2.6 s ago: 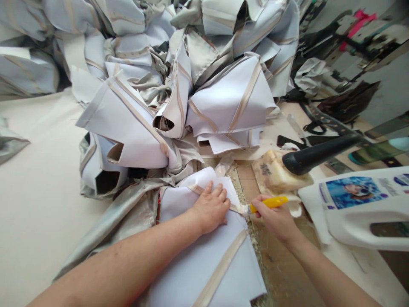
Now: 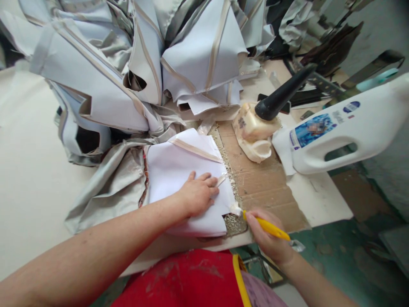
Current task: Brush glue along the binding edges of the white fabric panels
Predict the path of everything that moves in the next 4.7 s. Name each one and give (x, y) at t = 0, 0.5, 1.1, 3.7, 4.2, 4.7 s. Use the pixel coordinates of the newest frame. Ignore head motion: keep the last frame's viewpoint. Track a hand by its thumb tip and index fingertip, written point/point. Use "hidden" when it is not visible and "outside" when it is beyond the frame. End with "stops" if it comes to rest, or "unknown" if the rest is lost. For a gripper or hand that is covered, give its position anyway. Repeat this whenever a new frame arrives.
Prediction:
yellow-handled glue brush: (262, 224) (262, 225) (245, 173) hidden hidden (198, 218)
white fabric panel with grey lining: (173, 183) (176, 185) (179, 190) outside stops
white fabric panel with grey lining: (82, 135) (82, 135) (82, 135) (26, 123) (73, 172) (125, 226)
left hand: (213, 202)/(219, 194) (213, 203)/(220, 194) (192, 167)/(197, 156) outside unknown
right hand: (248, 212)/(247, 221) (254, 215)/(252, 221) (239, 167)/(238, 174) unknown

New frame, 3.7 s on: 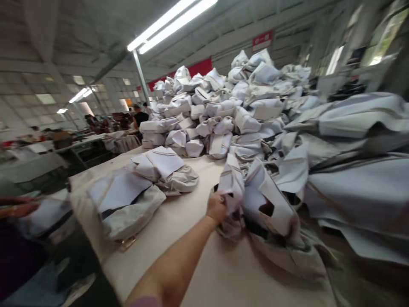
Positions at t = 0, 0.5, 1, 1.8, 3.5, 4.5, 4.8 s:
white fabric panel with grey lining: (231, 194) (257, 247) outside outside outside outside outside

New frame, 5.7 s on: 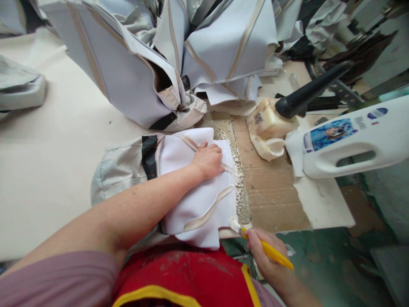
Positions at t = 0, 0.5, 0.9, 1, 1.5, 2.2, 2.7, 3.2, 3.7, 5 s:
yellow-handled glue brush: (262, 245) (275, 264) (289, 242) (290, 230) (318, 221) (315, 190) (296, 174) (250, 137) (248, 143) (253, 174)
white fabric panel with grey lining: (185, 188) (187, 189) (187, 191) (184, 193) (259, 51) (201, 184) (194, 184) (193, 180) (192, 179) (187, 185)
left hand: (225, 168)/(221, 162) (216, 157)/(217, 152) (195, 146)/(193, 131) (190, 145)/(191, 131) unknown
right hand: (252, 232)/(246, 239) (259, 245)/(251, 247) (280, 233)/(271, 232) (280, 224)/(275, 216) (311, 213)/(298, 203) (322, 180)/(292, 179) (291, 165)/(278, 166) (243, 130)/(239, 139) (240, 138)/(241, 148) (244, 166)/(244, 176)

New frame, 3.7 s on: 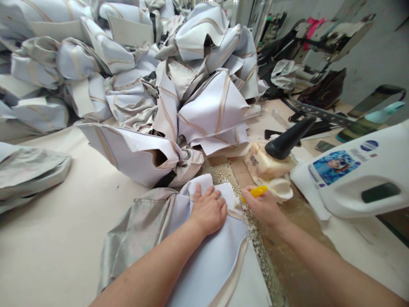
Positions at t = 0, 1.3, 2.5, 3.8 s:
yellow-handled glue brush: (252, 194) (269, 235) (280, 258) outside
white fabric panel with grey lining: (201, 247) (196, 256) (199, 255) (199, 262)
left hand: (227, 206)/(226, 207) (226, 206)/(227, 207) (227, 206)/(228, 207) (226, 204)/(223, 195)
right hand: (242, 190)/(246, 201) (255, 226)/(259, 239) (268, 248)/(270, 262) outside

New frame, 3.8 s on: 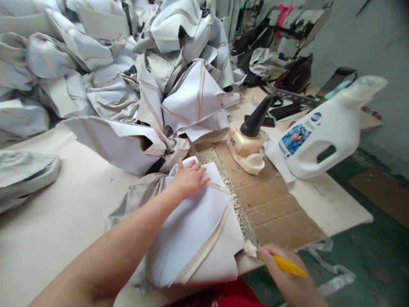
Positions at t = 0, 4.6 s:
yellow-handled glue brush: (276, 260) (282, 215)
white fabric panel with grey lining: (121, 145) (90, 202)
left hand: (208, 178)/(206, 173) (117, 123)/(118, 121)
right hand: (264, 249)/(263, 262) (266, 204)/(263, 205)

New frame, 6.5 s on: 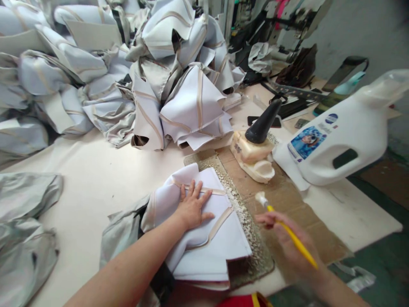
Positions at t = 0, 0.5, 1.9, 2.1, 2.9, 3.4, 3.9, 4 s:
yellow-handled glue brush: (286, 229) (287, 169) (298, 184) (248, 172) (216, 161) (220, 167) (239, 187) (231, 189)
white fabric panel with grey lining: (189, 223) (195, 222) (193, 230) (192, 228) (194, 229) stops
right hand: (274, 227)/(264, 217) (279, 164)/(279, 170) (278, 179)/(279, 183) (237, 170)/(239, 175) (206, 160)/(212, 168) (209, 166)/(217, 175) (223, 183)/(229, 194) (223, 183)/(228, 193)

